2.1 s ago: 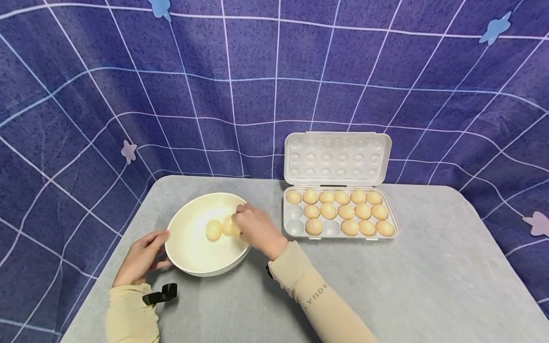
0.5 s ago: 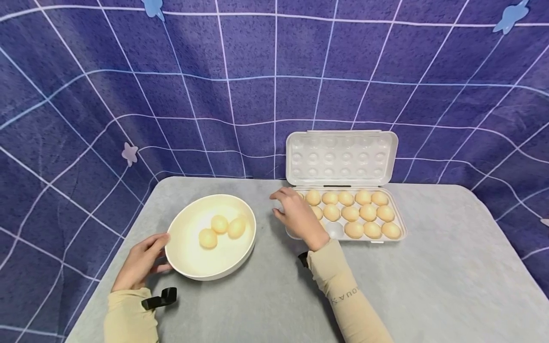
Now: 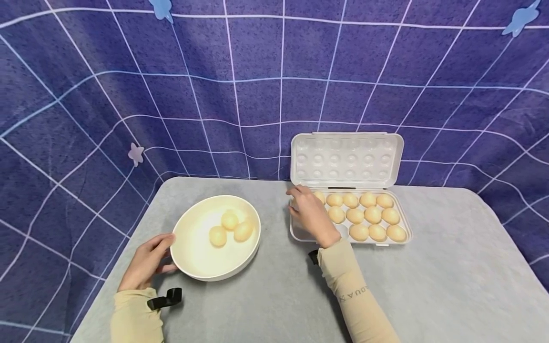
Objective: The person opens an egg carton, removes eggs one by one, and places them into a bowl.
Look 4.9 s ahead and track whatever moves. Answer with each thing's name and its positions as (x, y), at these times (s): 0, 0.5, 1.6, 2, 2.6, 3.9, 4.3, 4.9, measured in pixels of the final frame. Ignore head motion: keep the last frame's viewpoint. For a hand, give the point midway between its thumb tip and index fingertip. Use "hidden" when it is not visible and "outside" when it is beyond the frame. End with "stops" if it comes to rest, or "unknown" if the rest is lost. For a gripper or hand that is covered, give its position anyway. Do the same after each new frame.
brown egg: (299, 200) (297, 200) (298, 196) (296, 195) (283, 203) (242, 225) (240, 228) (236, 230)
right hand: (283, 199) (291, 205) (292, 196) (289, 194) (276, 204) (238, 225) stops

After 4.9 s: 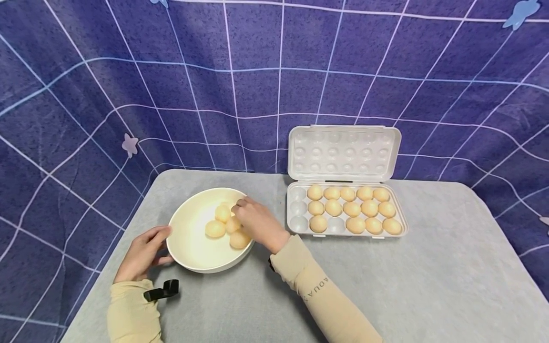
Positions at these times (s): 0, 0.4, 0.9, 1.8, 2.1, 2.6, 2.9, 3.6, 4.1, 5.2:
brown egg: (316, 208) (316, 208) (316, 208) (315, 205) (316, 206) (316, 204) (313, 202) (299, 206) (272, 212) (242, 226)
right hand: (234, 218) (241, 216) (271, 213) (306, 205) (307, 206) (307, 204) (303, 200) (288, 206) (263, 214) (240, 230)

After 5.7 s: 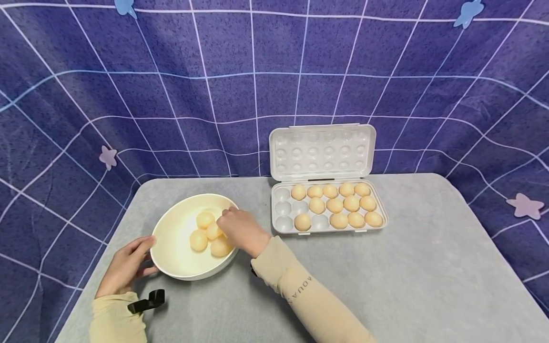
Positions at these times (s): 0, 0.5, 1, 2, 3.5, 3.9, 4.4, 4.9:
brown egg: (303, 222) (303, 222) (303, 222) hidden (302, 221) (301, 219) (297, 215) (290, 218)
right hand: (222, 232) (219, 236) (223, 233) (274, 224) (296, 223) (295, 221) (288, 215) (281, 218)

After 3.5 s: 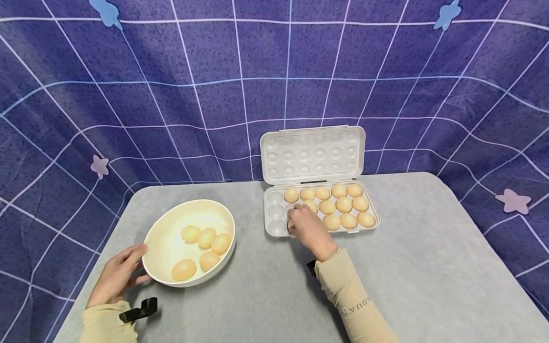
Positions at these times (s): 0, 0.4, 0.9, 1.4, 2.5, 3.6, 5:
brown egg: (293, 223) (292, 221) (288, 218) (281, 220) (231, 229) (206, 254) (210, 260)
right hand: (288, 226) (287, 224) (279, 218) (272, 221) (222, 231) (204, 257) (216, 241)

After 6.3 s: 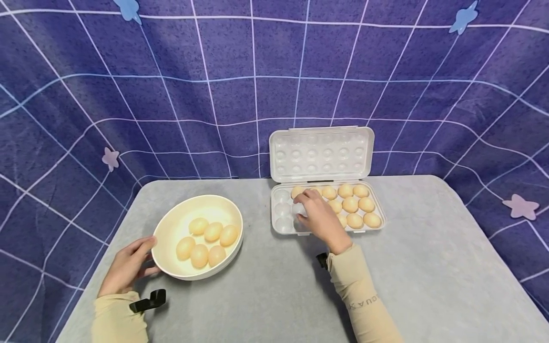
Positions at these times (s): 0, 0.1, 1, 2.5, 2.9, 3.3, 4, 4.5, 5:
brown egg: (316, 206) (316, 206) (315, 206) (314, 203) (313, 202) (309, 202) (286, 204) (259, 210) (233, 223)
right hand: (290, 209) (294, 209) (309, 206) (305, 204) (304, 202) (301, 203) (277, 205) (251, 212) (222, 224)

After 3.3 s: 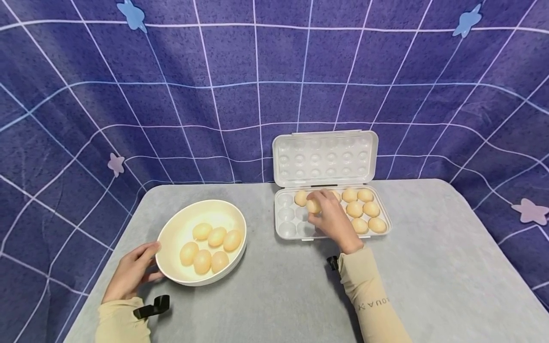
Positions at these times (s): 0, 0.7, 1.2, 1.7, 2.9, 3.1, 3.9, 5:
brown egg: (313, 206) (290, 208) (263, 214) (237, 227) (226, 241) stops
right hand: (304, 207) (280, 209) (254, 217) (226, 228) (221, 242) (221, 243) (220, 235) (261, 209)

